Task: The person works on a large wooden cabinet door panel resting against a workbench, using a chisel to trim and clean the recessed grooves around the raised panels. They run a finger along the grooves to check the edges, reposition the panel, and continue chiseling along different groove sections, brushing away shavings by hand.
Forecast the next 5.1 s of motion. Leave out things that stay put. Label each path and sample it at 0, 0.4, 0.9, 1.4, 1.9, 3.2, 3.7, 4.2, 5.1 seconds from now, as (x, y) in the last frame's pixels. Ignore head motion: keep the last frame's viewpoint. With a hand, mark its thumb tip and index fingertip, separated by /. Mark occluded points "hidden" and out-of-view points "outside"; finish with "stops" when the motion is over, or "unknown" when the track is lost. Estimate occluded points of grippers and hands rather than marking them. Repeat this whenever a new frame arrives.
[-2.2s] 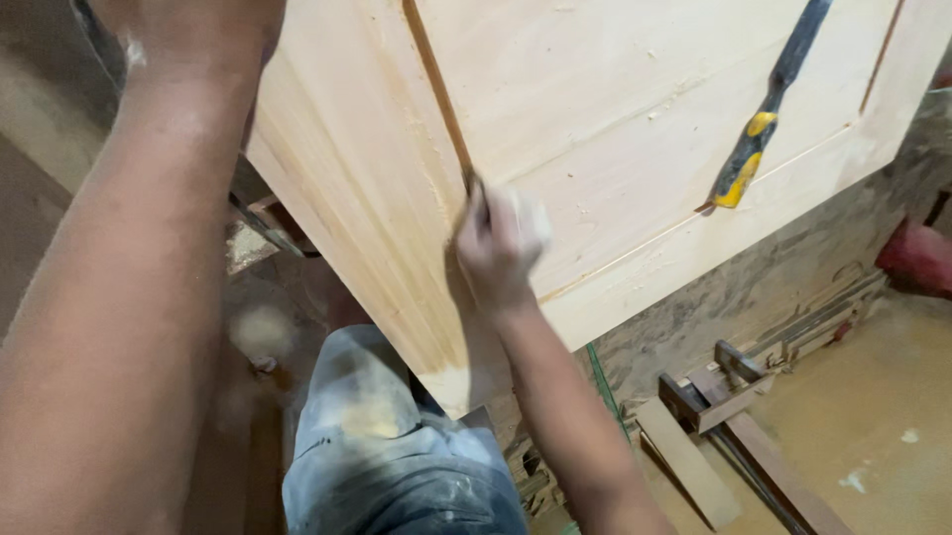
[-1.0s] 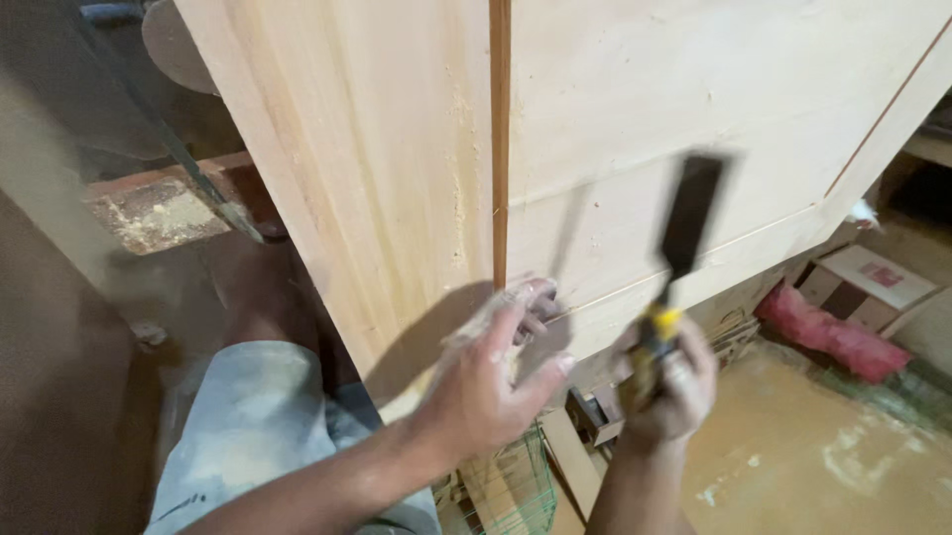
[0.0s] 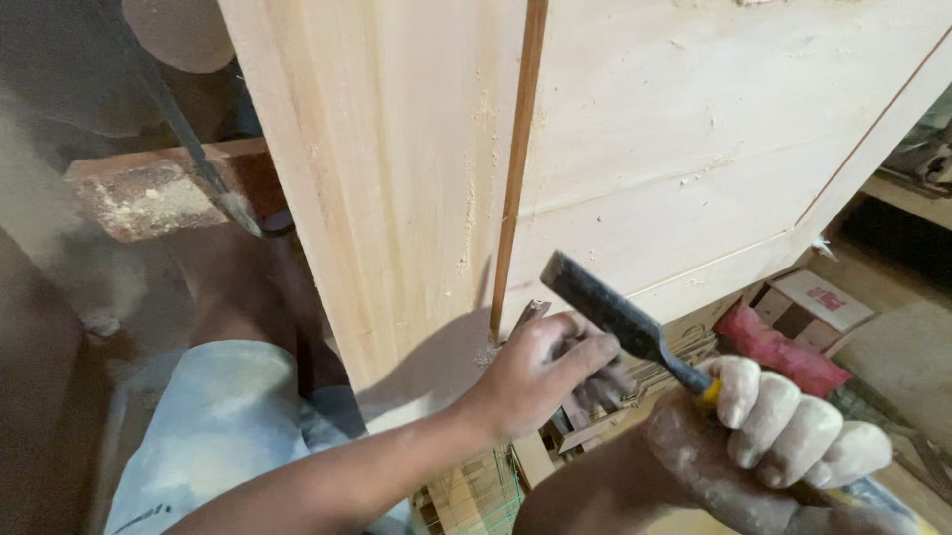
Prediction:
chisel with yellow and black handle: (690, 377) (607, 346) (557, 333) (569, 314) (608, 322) (489, 298) (558, 421) (530, 371) (505, 339)
left hand: (604, 353)/(606, 357) (562, 374)/(529, 273) (548, 364)/(520, 259) (542, 361)/(518, 251) (534, 367)/(524, 269) (520, 361)/(509, 263) (520, 335)/(530, 310) (547, 330)/(529, 258) (530, 361)/(503, 263)
right hand: (854, 519)/(818, 457) (808, 513)/(736, 441) (744, 506)/(688, 442) (731, 452)/(688, 416) (764, 459)/(717, 421) (586, 459)/(577, 428) (590, 523)/(616, 504) (479, 434)/(511, 367) (482, 375)/(509, 322)

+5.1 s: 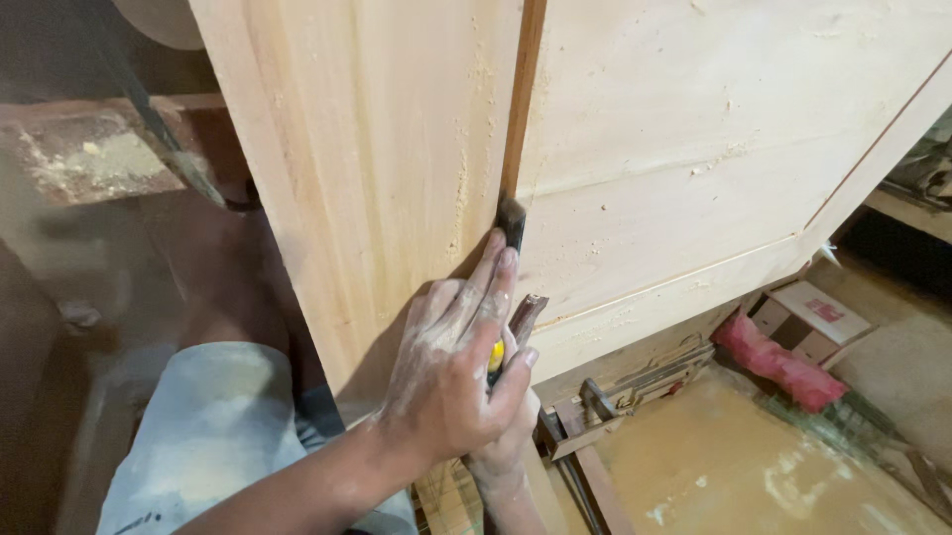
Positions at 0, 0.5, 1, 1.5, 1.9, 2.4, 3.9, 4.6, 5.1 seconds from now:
chisel with yellow and black handle: (498, 330) (499, 328) (498, 328) (497, 328) (492, 338) (493, 337) (488, 360) (512, 355) (507, 343)
left hand: (525, 359)/(499, 252) (522, 363)/(496, 253) (522, 365)/(496, 253) (520, 363)/(494, 252) (518, 367)/(498, 258) (517, 365)/(497, 255) (472, 231)/(473, 201) (442, 187)/(443, 180) (454, 201)/(454, 193)
right hand: (473, 374)/(504, 319) (469, 372)/(500, 323) (468, 370)/(500, 325) (463, 375)/(503, 330) (456, 385)/(499, 334) (456, 392)/(490, 334) (471, 398)/(493, 350) (471, 393)/(495, 344) (467, 384)/(492, 336)

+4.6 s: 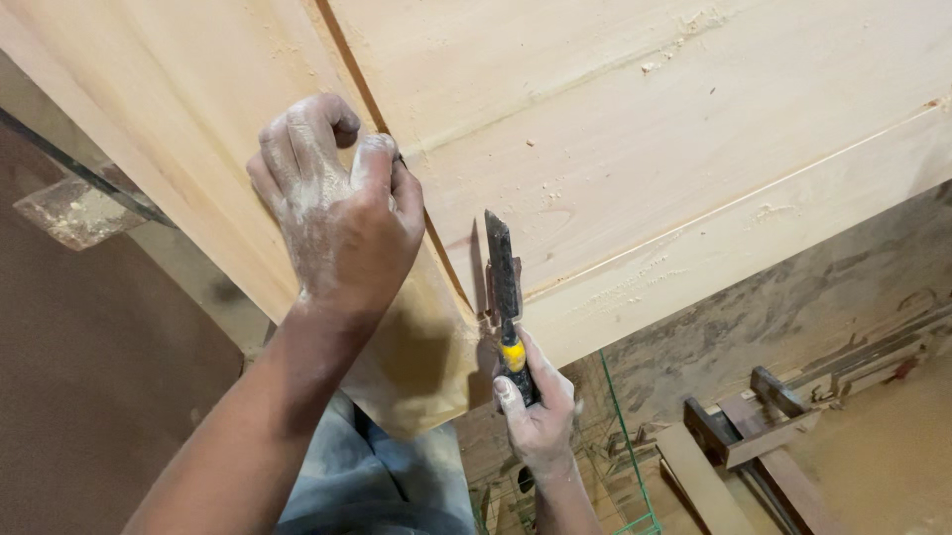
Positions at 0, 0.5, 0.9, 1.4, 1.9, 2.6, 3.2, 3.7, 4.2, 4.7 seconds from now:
chisel with yellow and black handle: (509, 327) (507, 316) (482, 318) (502, 311) (631, 219) (690, 133) (696, 146) stops
folded brown sandpaper piece: (509, 287) (509, 287) (509, 287) (509, 287) (509, 287) (509, 287) (488, 306) (494, 307) (550, 281) (571, 289)
left hand: (388, 174)/(381, 167) (401, 184)/(390, 175) (379, 216)/(370, 207) (415, 187)/(400, 167) (396, 185)/(385, 186) (410, 252)/(417, 213) (425, 242)/(417, 190) (403, 250)/(359, 172) (402, 244)/(361, 164) (383, 245)/(349, 175)
right hand: (499, 376)/(521, 323) (498, 368)/(519, 316) (494, 378)/(504, 320) (529, 379)/(542, 321) (613, 292)/(651, 247) (626, 232)/(657, 215) (490, 291)/(502, 271) (492, 279)/(488, 273) (551, 253)/(534, 245) (538, 271)/(538, 269)

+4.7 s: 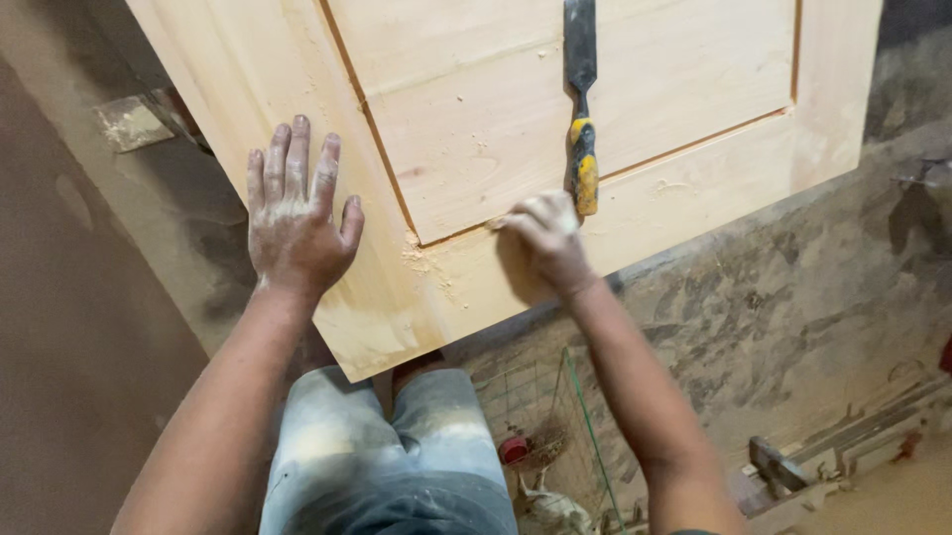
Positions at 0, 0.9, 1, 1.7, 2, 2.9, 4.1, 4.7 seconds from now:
folded brown sandpaper piece: (501, 224) (465, 234) (426, 248) (462, 237) (478, 236) (426, 253) (510, 276) (533, 255)
left hand: (354, 199)/(331, 134) (349, 203)/(328, 136) (349, 204)/(329, 137) (351, 205)/(330, 139) (354, 206)/(332, 141) (355, 209)/(334, 145) (340, 188)/(316, 124) (398, 195)/(378, 131)
right hand: (485, 235)/(483, 228) (470, 239)/(473, 230) (456, 243)/(456, 237) (468, 245)/(471, 240) (472, 251)/(468, 238) (467, 255)/(459, 244) (510, 247)/(509, 248) (535, 223)/(537, 226)

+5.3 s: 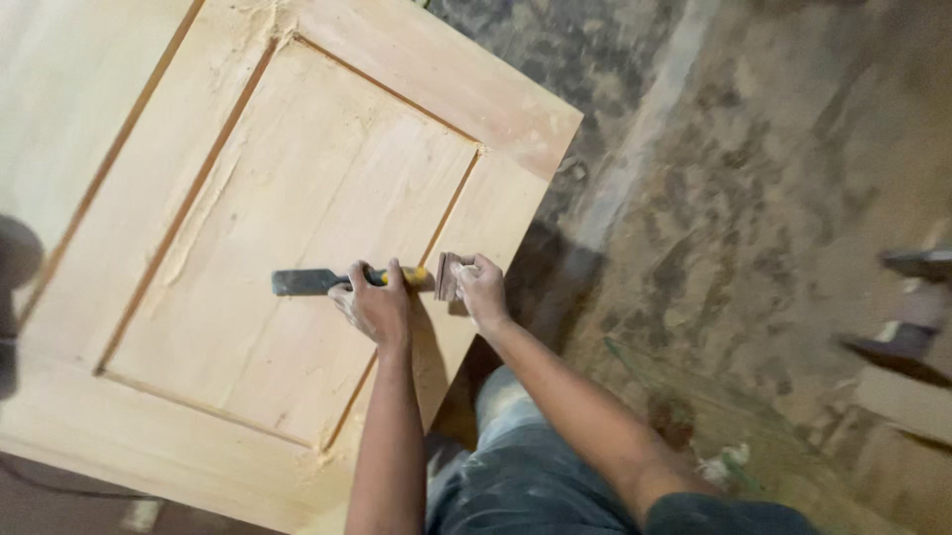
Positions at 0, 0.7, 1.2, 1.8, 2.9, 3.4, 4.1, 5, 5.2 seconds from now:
chisel with yellow and black handle: (354, 279) (253, 344) stops
folded brown sandpaper piece: (446, 276) (399, 319) (396, 319) (423, 262) hidden hidden hidden hidden hidden
left hand: (391, 257)/(361, 254) (396, 353)/(378, 331) (400, 329)/(391, 327) (430, 259)/(422, 262) (472, 168)/(470, 166) (452, 206)/(450, 204) (465, 187)/(460, 183) (458, 212)/(452, 217) (452, 212)/(447, 215)
right hand: (446, 247)/(445, 252) (398, 351)/(390, 335) (491, 207)/(508, 187) (491, 192)/(523, 162) (493, 194)/(525, 165) (491, 194)/(522, 167) stops

